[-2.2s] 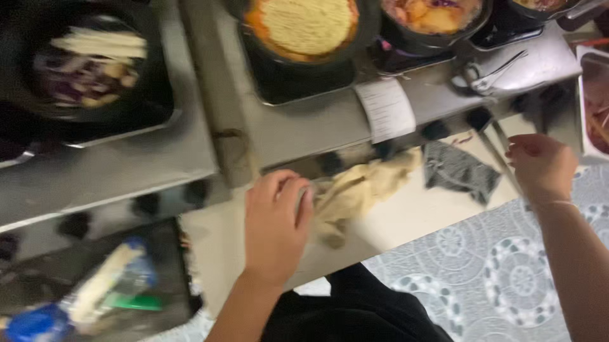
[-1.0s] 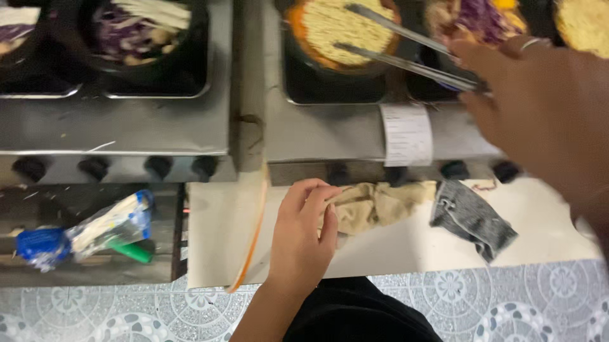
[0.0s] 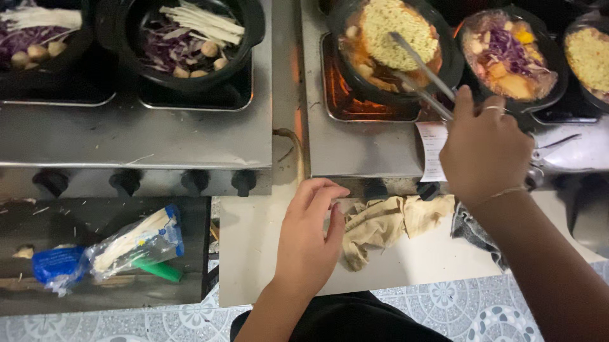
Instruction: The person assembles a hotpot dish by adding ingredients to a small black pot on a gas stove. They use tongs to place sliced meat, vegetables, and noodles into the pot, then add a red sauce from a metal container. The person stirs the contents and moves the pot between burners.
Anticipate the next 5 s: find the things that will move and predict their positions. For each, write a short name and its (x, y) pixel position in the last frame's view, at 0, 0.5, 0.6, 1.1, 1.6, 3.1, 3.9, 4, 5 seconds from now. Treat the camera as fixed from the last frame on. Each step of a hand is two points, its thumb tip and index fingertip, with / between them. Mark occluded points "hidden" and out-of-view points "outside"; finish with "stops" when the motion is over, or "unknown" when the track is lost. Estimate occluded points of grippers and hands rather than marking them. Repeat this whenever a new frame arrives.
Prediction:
long metal tongs: (438, 90) (449, 57) (456, 56) (491, 86) (535, 70) (473, 72) outside outside outside
round instant noodle block: (400, 34) (404, 32) (408, 24) (429, 22) (424, 45) (418, 47) (430, 51) (430, 51) hidden
black stove knob: (480, 187) (480, 187) (480, 187) (480, 187) (480, 187) (480, 187) (480, 187) (472, 187) (427, 183)
left hand: (339, 210)/(344, 193) (338, 206)/(343, 189) (337, 211)/(342, 191) (336, 207)/(339, 187) (334, 213)/(340, 195) (343, 216)/(348, 199) (512, 189)/(528, 177) (563, 195)/(579, 179) (433, 179)/(424, 196)
right hand: (453, 124)/(467, 90) (467, 104)/(485, 90) (470, 85)/(490, 80) (479, 75)/(479, 98) (528, 78)/(526, 100) (489, 108)/(492, 91) outside outside outside

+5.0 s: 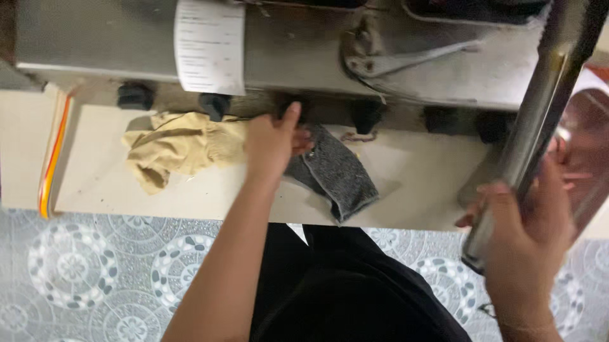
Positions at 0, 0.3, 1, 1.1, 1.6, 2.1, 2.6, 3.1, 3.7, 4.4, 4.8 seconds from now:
long metal tongs: (533, 123) (531, 128) (490, 64) stops
metal pot gripper: (400, 59) (400, 59) (387, 59) (379, 56) (294, 109) (337, 8) outside outside outside outside outside
left hand: (296, 105)/(293, 126) (298, 121)/(282, 132) (329, 176)/(327, 166) (331, 176)/(332, 167) (301, 144)/(323, 158) (386, 26)/(387, 40) (346, 21)/(351, 63) (280, 107)/(299, 105) (281, 110)/(299, 109) (320, 100)/(337, 99) (350, 121)/(361, 119)
right hand: (498, 190)/(534, 150) (485, 151)/(508, 129) (414, 59)/(405, 40) (411, 62)/(407, 42) (358, 140)/(373, 134) (360, 69)/(347, 66) outside/(332, 55) (355, 41)/(370, 57) (454, 27)/(429, 49) (440, 33)/(431, 50) (425, 47)/(417, 61)

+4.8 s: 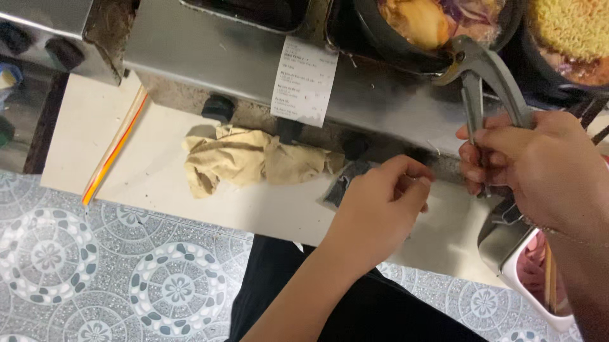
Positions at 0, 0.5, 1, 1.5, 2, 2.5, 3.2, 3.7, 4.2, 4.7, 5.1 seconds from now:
metal pot gripper: (487, 95) (478, 249) outside outside outside outside outside outside outside outside outside
black pot of soup with red cabbage and kimchi: (440, 21) (445, 181) outside outside outside outside outside outside outside outside hidden
left hand: (425, 183)/(428, 181) (399, 332)/(396, 313) outside outside outside outside outside outside outside outside outside
right hand: (481, 131)/(468, 138) (458, 292)/(450, 279) outside outside outside outside outside outside outside outside outside

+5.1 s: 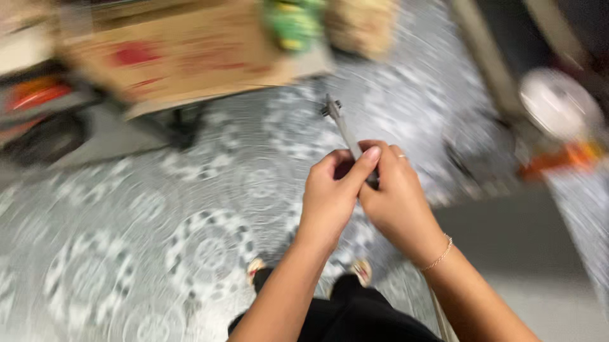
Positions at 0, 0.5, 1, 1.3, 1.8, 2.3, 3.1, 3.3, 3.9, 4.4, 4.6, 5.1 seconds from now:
metal pot gripper: (347, 133) outside outside outside outside outside outside outside outside outside outside outside
left hand: (371, 154)/(369, 165) outside outside outside outside outside outside outside outside outside outside outside
right hand: (355, 172)/(361, 148) outside outside outside unknown

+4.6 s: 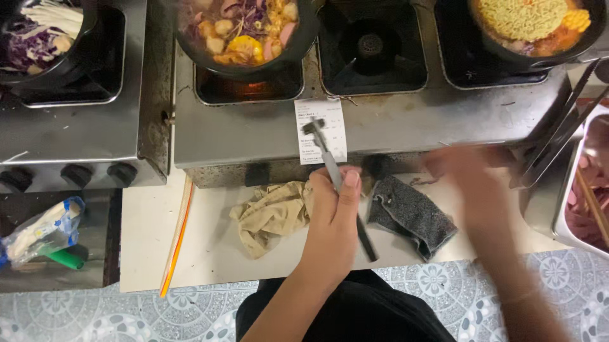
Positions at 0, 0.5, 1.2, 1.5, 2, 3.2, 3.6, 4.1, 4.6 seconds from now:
metal pot gripper: (335, 176) (345, 180) (295, 133) (242, 116) (257, 113) (314, 165) outside outside outside
black pot of soup with meatballs and corn: (245, 27) (245, 27) (245, 27) (245, 27) (245, 27) (291, 97) (461, 309) outside outside
black stove knob: (257, 175) (266, 174) (259, 168) (266, 190) (266, 190) (266, 190) (266, 190) hidden hidden
left hand: (351, 175)/(354, 174) (274, 171)/(280, 193) (279, 175)/(263, 192) (255, 174)/(259, 185) (227, 150)/(258, 168) (318, 185)/(335, 211) outside outside outside
right hand: (444, 179)/(442, 167) (342, 206)/(330, 203) (291, 139)/(280, 143) (248, 147)/(237, 117) (260, 96)/(257, 109) (310, 196)/(300, 193) outside outside outside

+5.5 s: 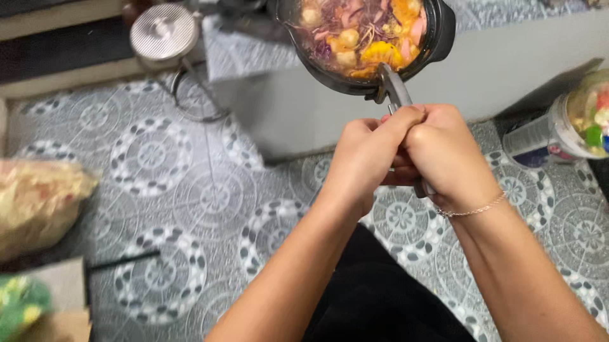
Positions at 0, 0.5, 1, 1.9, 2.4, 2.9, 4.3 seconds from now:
metal pot gripper: (398, 105) (403, 11) (397, 37) (391, 19) (55, 298) outside hidden
black pot of soup with meatballs and corn: (364, 36) outside outside outside hidden hidden hidden
left hand: (411, 109)/(413, 143) (411, 7)/(410, 33) (404, 33)/(404, 56) (389, 13)/(388, 32) (68, 299)/(90, 274) outside unknown
right hand: (396, 133)/(384, 136) (397, 30)/(392, 29) (394, 55)/(387, 52) (389, 29)/(380, 35) (113, 296)/(74, 292) outside outside

